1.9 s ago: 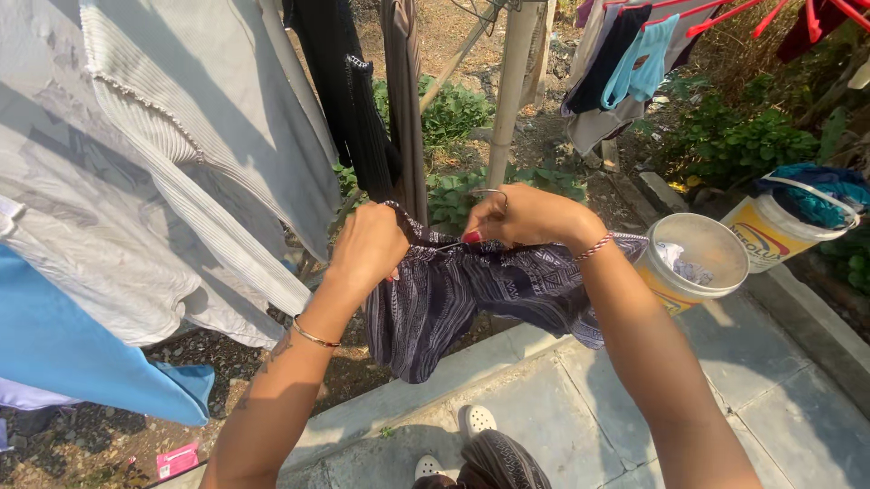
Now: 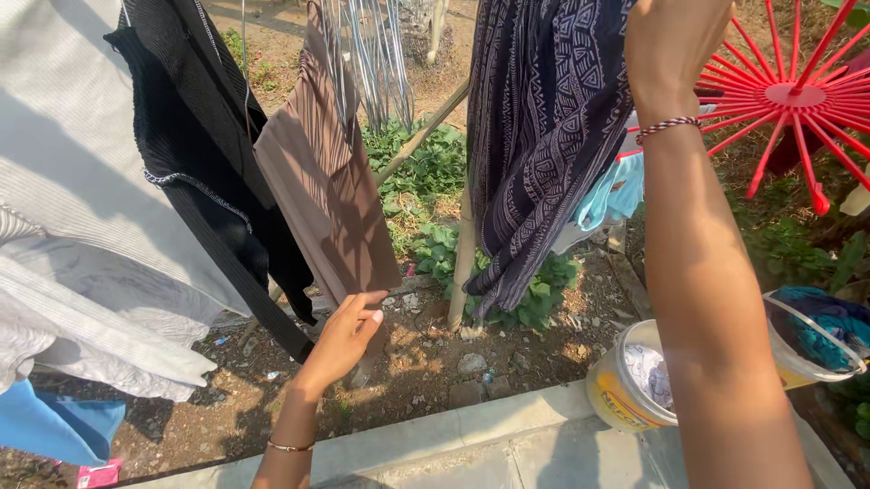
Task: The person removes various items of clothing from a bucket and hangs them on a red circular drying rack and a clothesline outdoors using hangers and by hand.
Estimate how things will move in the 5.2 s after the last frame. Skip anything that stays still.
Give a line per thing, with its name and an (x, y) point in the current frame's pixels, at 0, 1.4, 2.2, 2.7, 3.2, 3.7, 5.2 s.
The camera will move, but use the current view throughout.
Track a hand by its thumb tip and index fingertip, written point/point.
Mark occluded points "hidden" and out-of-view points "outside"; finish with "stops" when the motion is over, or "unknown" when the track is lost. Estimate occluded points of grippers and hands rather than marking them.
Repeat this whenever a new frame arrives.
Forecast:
dark purple patterned pants: (546, 143) outside stops
white dress with black swirls: (650, 374) (650, 374) (650, 374) (650, 374) (650, 374) (650, 374) (608, 357)
left hand: (380, 315)/(384, 296) (615, 417)/(635, 410) (800, 391)/(807, 394) (867, 362)/(868, 360) (846, 342)/(844, 336) (782, 338)/(768, 329) (696, 423)/(686, 416)
right hand: outside/(666, 5) outside outside outside outside (840, 306)/(826, 307) (618, 348)/(603, 329)

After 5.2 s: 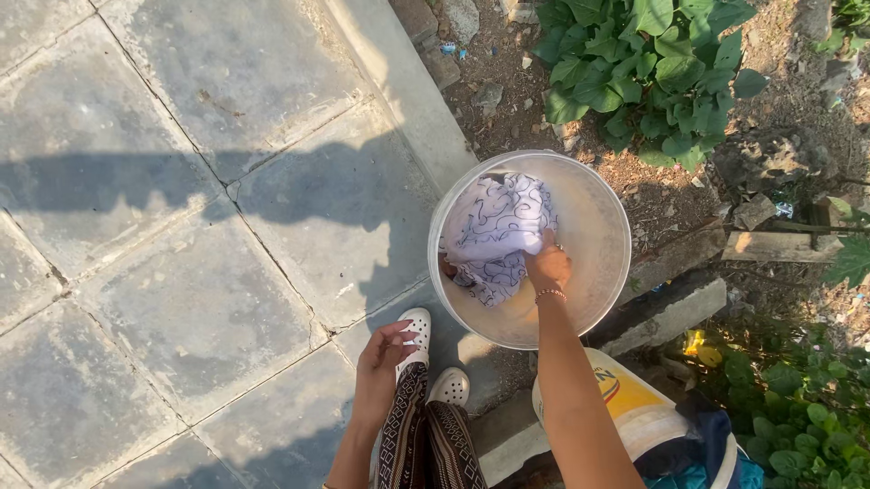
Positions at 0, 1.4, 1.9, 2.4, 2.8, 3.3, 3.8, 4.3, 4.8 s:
white dress with black swirls: (500, 234) outside outside outside outside outside outside outside outside
left hand: (398, 338)/(410, 325) outside unknown

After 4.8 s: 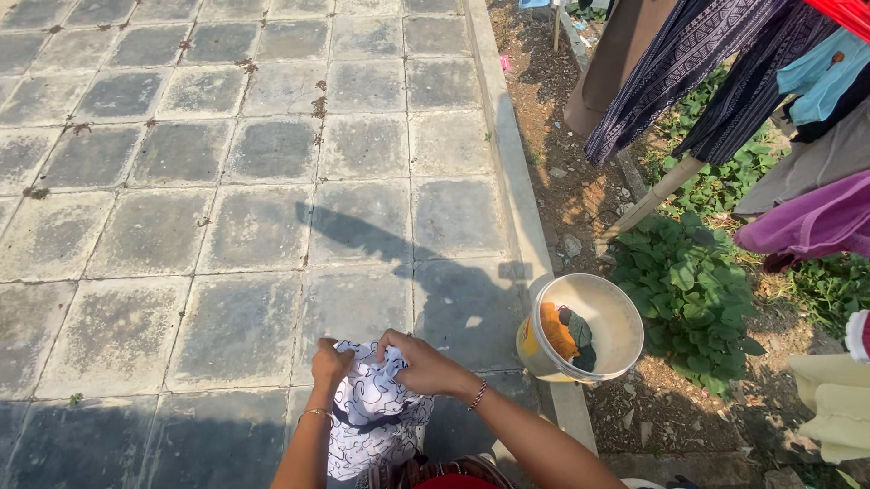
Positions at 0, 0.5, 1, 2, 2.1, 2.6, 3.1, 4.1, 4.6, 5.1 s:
white dress with black swirls: (374, 407) (423, 339) (519, 395) (602, 331) (595, 326) (560, 273) (516, 188) outside outside outside
left hand: (357, 357)/(333, 343) (362, 300)/(371, 293) (469, 323)/(472, 311) (608, 261)/(577, 242) (603, 251)/(573, 235) (552, 175)/(549, 157) (488, 104)/(496, 99) outside outside outside
right hand: (398, 378)/(381, 360) (458, 343)/(453, 321) (570, 389)/(560, 379) (718, 313)/(722, 316) (709, 298)/(703, 301) (683, 245)/(681, 236) (595, 129)/(596, 126) outside outside outside

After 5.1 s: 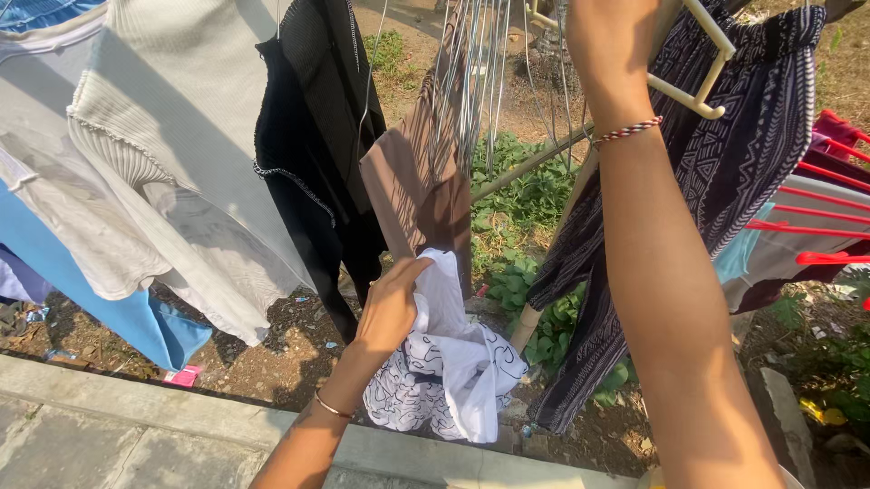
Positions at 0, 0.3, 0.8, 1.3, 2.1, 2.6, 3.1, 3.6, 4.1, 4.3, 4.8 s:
white dress with black swirls: (442, 360) (436, 363) (439, 343) (438, 341) (465, 351) (441, 381) (481, 425) (465, 419) (451, 427) stops
thin wire hanger: (551, 88) (552, 185) (565, 251) (561, 315) (496, 292) (426, 302) (436, 361) (447, 368) (440, 373) (429, 374) (427, 396)
left hand: (405, 289)/(429, 260) (420, 275)/(439, 252) (424, 264)/(446, 234) (417, 254)/(444, 223) (482, 263)/(478, 263) (426, 294)/(411, 291) (479, 375)/(484, 332) (480, 381)/(494, 368) (471, 381)/(482, 366) (443, 366)/(468, 355) (449, 394)/(472, 383)
right hand: outside (567, 159)/(584, 153) (577, 201)/(571, 195) (576, 290)/(566, 302) (470, 404)/(494, 370) (570, 405)/(551, 400) (507, 370)/(477, 353) (495, 379)/(487, 375) (455, 376)/(449, 372) (465, 383)/(452, 380) (454, 395)/(443, 378)

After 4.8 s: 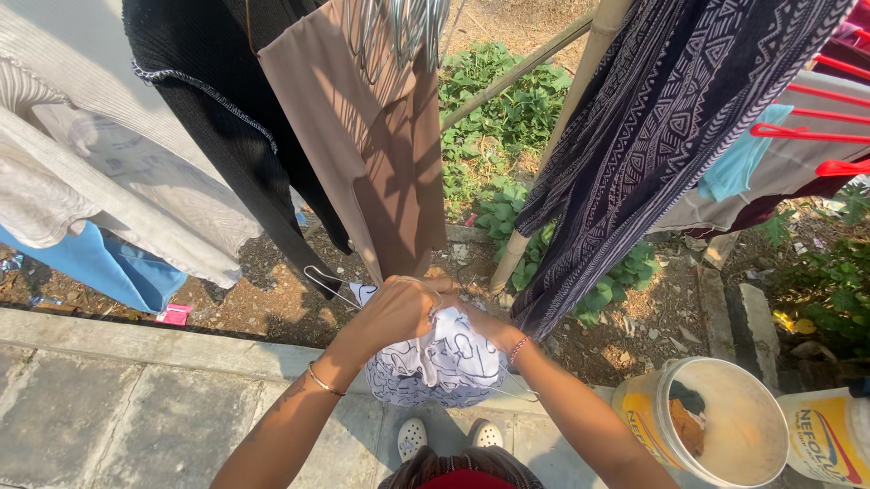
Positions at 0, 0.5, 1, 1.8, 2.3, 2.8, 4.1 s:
white dress with black swirls: (438, 356) (441, 365) (443, 385) (439, 328) (434, 322) (428, 329) (427, 287)
thin wire hanger: (411, 323) (408, 346) (409, 351) (425, 400) (438, 438) (483, 429) (408, 364)
left hand: (433, 321)/(456, 309) (452, 358)/(476, 341) (434, 348)/(433, 340) (438, 326)/(433, 330) (416, 264)/(429, 283) (420, 261)/(428, 287) (409, 177)/(439, 203)
right hand: (440, 322)/(429, 307) (445, 342)/(428, 333) (451, 338)/(438, 343) (451, 301)/(440, 294) (433, 299)/(428, 279) (428, 293)/(432, 284) (501, 251)/(505, 249)

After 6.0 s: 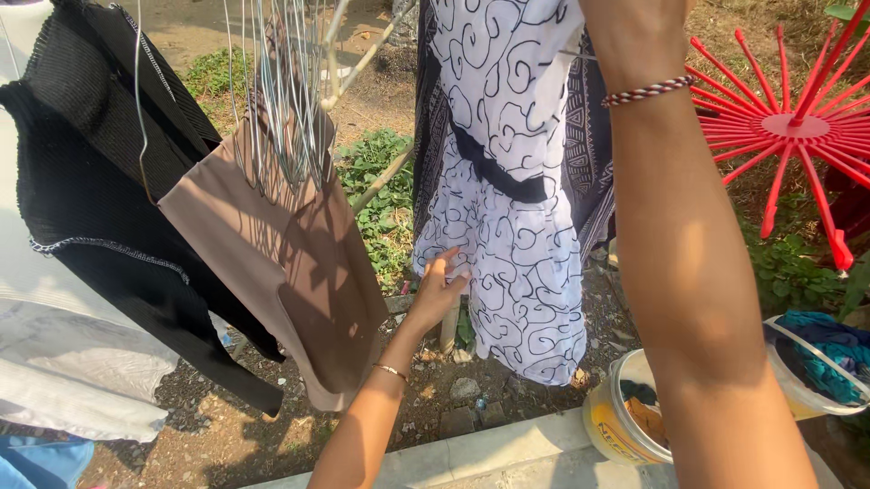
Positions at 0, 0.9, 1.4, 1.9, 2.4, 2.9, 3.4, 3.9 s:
white dress with black swirls: (506, 190) (460, 233) (455, 236) (455, 236) hidden hidden hidden hidden
left hand: (468, 278)/(459, 249) (451, 365)/(446, 342) (572, 438)/(580, 428) outside/(737, 483) (796, 388)/(796, 386) (822, 318)/(814, 314) (818, 361)/(804, 351) (846, 458)/(825, 444)
right hand: (599, 2)/outside (464, 358)/(472, 347) outside/(620, 483) outside outside outside outside (843, 359)/(831, 363)

